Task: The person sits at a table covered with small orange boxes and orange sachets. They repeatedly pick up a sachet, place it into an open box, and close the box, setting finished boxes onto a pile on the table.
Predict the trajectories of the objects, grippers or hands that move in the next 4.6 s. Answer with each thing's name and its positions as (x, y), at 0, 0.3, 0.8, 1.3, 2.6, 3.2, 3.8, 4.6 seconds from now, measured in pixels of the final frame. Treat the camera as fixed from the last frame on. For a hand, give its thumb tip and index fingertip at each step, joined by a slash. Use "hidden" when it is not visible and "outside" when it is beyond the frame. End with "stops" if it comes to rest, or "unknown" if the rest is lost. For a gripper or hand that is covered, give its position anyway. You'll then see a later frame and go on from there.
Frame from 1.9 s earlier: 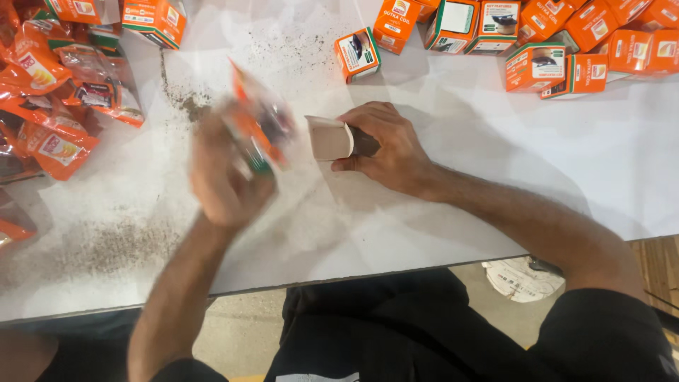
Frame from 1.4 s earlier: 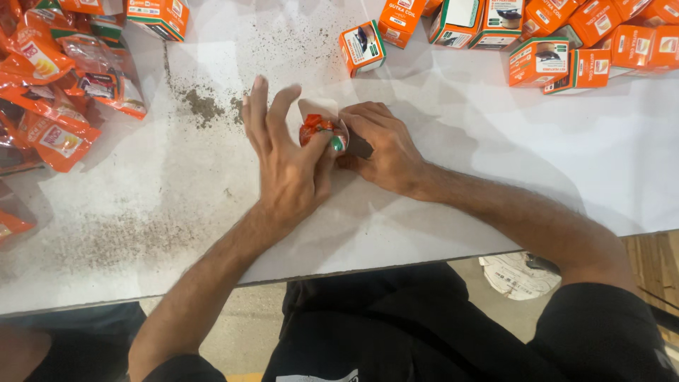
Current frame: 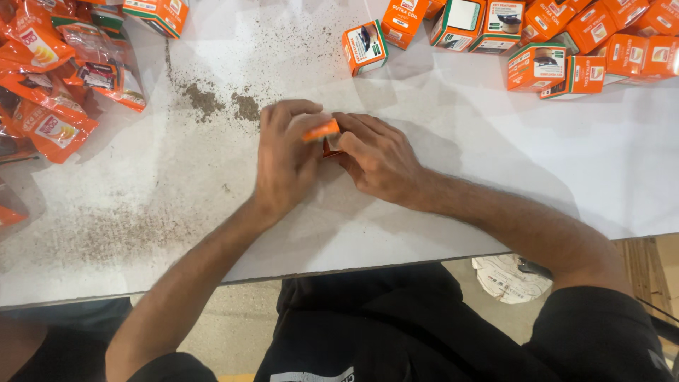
small orange box: hidden hidden hidden (229, 11) (326, 145) (304, 137) (299, 146) (302, 145)
left hand: (317, 139)/(323, 116) (324, 148)/(323, 130) (310, 168)/(310, 142) (233, 54)/(226, 22) (309, 158)/(296, 140) (299, 129)/(299, 124) (292, 147)/(296, 127) (304, 161)/(291, 162)
right hand: (337, 159)/(340, 142) (337, 149)/(342, 123) (329, 148)/(320, 108) (295, 122)/(303, 47) (324, 171)/(311, 133) (319, 162)/(313, 123) (318, 165)/(312, 146) (314, 164)/(305, 127)

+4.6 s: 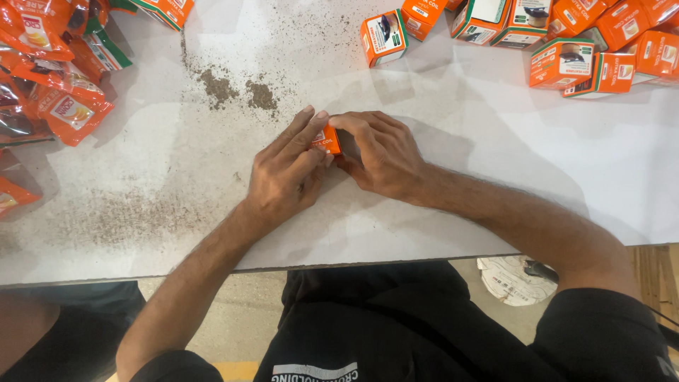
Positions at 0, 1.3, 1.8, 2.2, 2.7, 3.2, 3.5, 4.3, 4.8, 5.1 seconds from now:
small orange box: (165, 10) (342, 94) (345, 110) (348, 122) (334, 112) (329, 110) (326, 112) (329, 117) (327, 116) hidden
orange sachet: hidden hidden (321, 120) (334, 108) (325, 110) (323, 110) (325, 112) hidden hidden hidden
left hand: (328, 155)/(317, 156) outside (310, 137)/(298, 118) (322, 118)/(328, 95) (330, 118)/(324, 101) (327, 102)/(318, 96) (303, 107)/(320, 103) (328, 135)/(325, 123) (338, 160)/(332, 134) (173, 11)/outside
right hand: (338, 158)/(335, 121) (339, 120)/(342, 67) (333, 142)/(341, 90) (334, 141)/(337, 94) (336, 145)/(338, 80) (334, 141)/(342, 92) (333, 135)/(329, 101) (348, 137)/(346, 93) (334, 143)/(329, 90) (365, 63)/outside

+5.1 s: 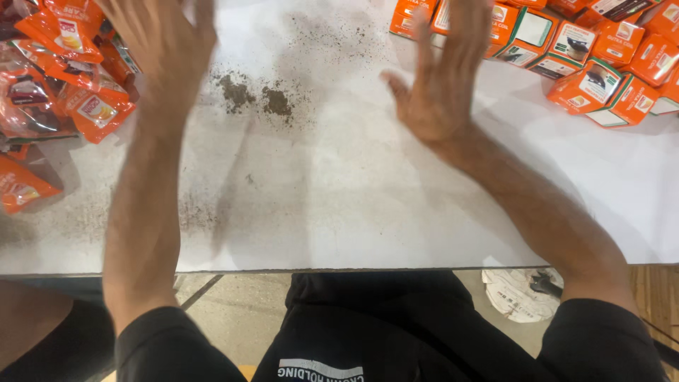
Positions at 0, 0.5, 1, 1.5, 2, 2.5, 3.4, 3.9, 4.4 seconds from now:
small orange box: hidden (356, 83) (346, 104) (358, 112) (346, 106) (334, 109) (339, 113) (359, 74) hidden
orange sachet: hidden hidden (256, 47) (331, 142) (341, 103) (332, 109) hidden hidden hidden
orange sachet: hidden hidden (185, 44) (213, 51) stops
left hand: (198, 17)/outside (248, 27)/outside (250, 79)/(244, 55) (345, 143)/(336, 108) (347, 116)/(343, 110) (335, 106)/(329, 98) (341, 131)/(336, 119) (313, 112)/(314, 77) unknown
right hand: (379, 72)/(414, 12) (341, 121)/(360, 61) (343, 134)/(353, 88) (348, 137)/(351, 95) (350, 140)/(352, 90) (351, 138)/(343, 94) (350, 136)/(371, 107) (367, 94)/(385, 52) (349, 96)/(377, 31)

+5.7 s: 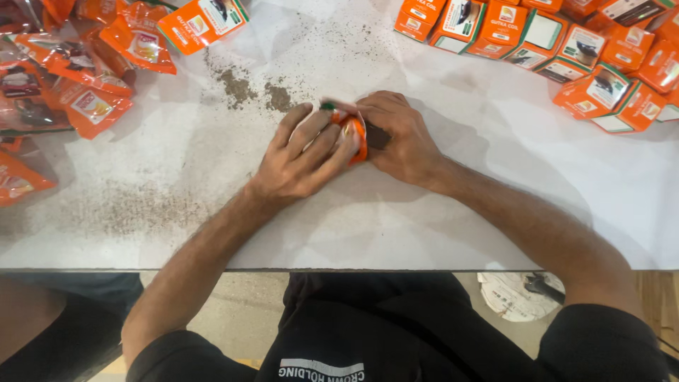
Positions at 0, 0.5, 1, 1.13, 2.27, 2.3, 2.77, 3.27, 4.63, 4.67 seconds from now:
orange sachet: (346, 132) (343, 126) (336, 123) (335, 124) hidden hidden hidden hidden hidden hidden
small orange box: (359, 132) (342, 124) (331, 119) (331, 123) hidden hidden hidden hidden hidden hidden
small orange box: (204, 22) (204, 22) (204, 22) (204, 22) (204, 22) (204, 22) (238, 21) (350, 100) (340, 116) (339, 116)
orange sachet: hidden hidden hidden hidden hidden hidden hidden outside (336, 118) (336, 118)
left hand: (346, 149)/(348, 141) (337, 123)/(324, 103) (325, 132)/(337, 114) (317, 117)/(333, 114) (334, 152)/(335, 143) (333, 153)/(335, 143) (267, 43)/(239, 2) outside (330, 110)/(325, 90) (329, 107)/(335, 98)
right hand: (352, 150)/(345, 109) (346, 155)/(347, 107) (350, 143)/(351, 108) (352, 140)/(352, 107) (345, 154)/(351, 102) (345, 154)/(349, 103) (362, 98)/(369, 55) (344, 126)/(349, 79) (340, 143)/(353, 90) (339, 142)/(356, 88)

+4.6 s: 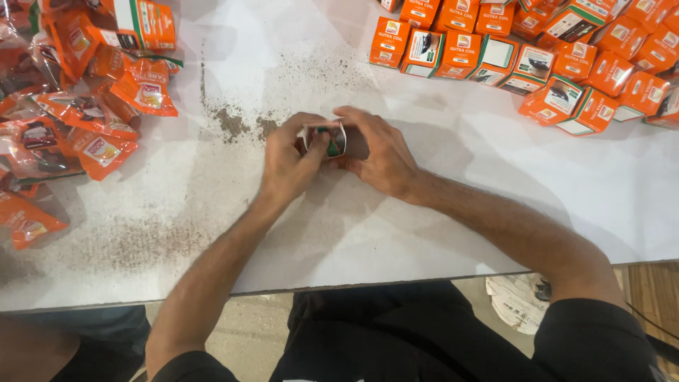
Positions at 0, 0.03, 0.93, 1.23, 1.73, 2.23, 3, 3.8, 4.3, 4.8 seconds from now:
small orange box: hidden hidden hidden hidden hidden hidden hidden (343, 117) (340, 139) (332, 132)
orange sachet: hidden hidden hidden hidden hidden hidden hidden hidden (311, 161) (333, 134)
left hand: (321, 135)/(315, 118) (320, 133)/(325, 125) (302, 123)/(324, 129) (313, 138)/(322, 132) (318, 132)/(313, 137) (332, 168)/(330, 146) unknown
right hand: (332, 165)/(340, 116) (331, 163)/(342, 114) (333, 164)/(326, 126) (333, 165)/(329, 138) (333, 164)/(336, 137) (344, 161)/(348, 126) (367, 79)/(408, 28) (339, 137)/(345, 91) (336, 163)/(335, 121) (336, 166)/(334, 119)

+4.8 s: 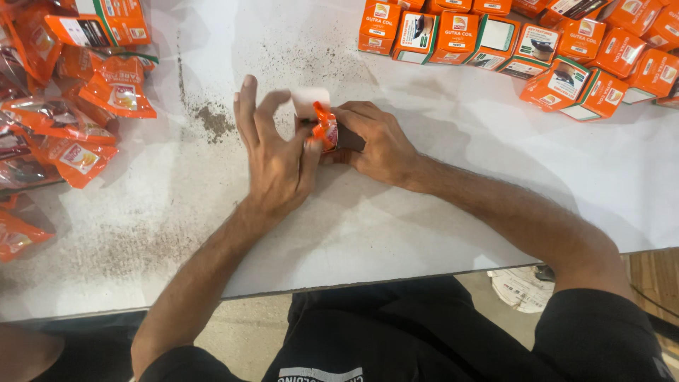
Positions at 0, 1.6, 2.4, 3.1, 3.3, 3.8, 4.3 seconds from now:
small orange box: (112, 21) (112, 21) (158, 29) (316, 126) (320, 129) (321, 129) (311, 132)
orange sachet: (119, 91) (119, 91) (164, 100) (201, 106) (287, 161) (321, 133) (309, 132)
left hand: (315, 138)/(313, 126) (322, 148)/(315, 137) (159, 32)/(165, 31) (207, 101)/(197, 86) (287, 166)/(285, 145) (323, 131)/(315, 126) (311, 121)/(312, 115)
right hand: (329, 161)/(324, 111) (330, 152)/(335, 125) (322, 126)/(323, 79) (324, 152)/(323, 106) (326, 154)/(321, 112) (327, 159)/(319, 113) (328, 157)/(321, 121)

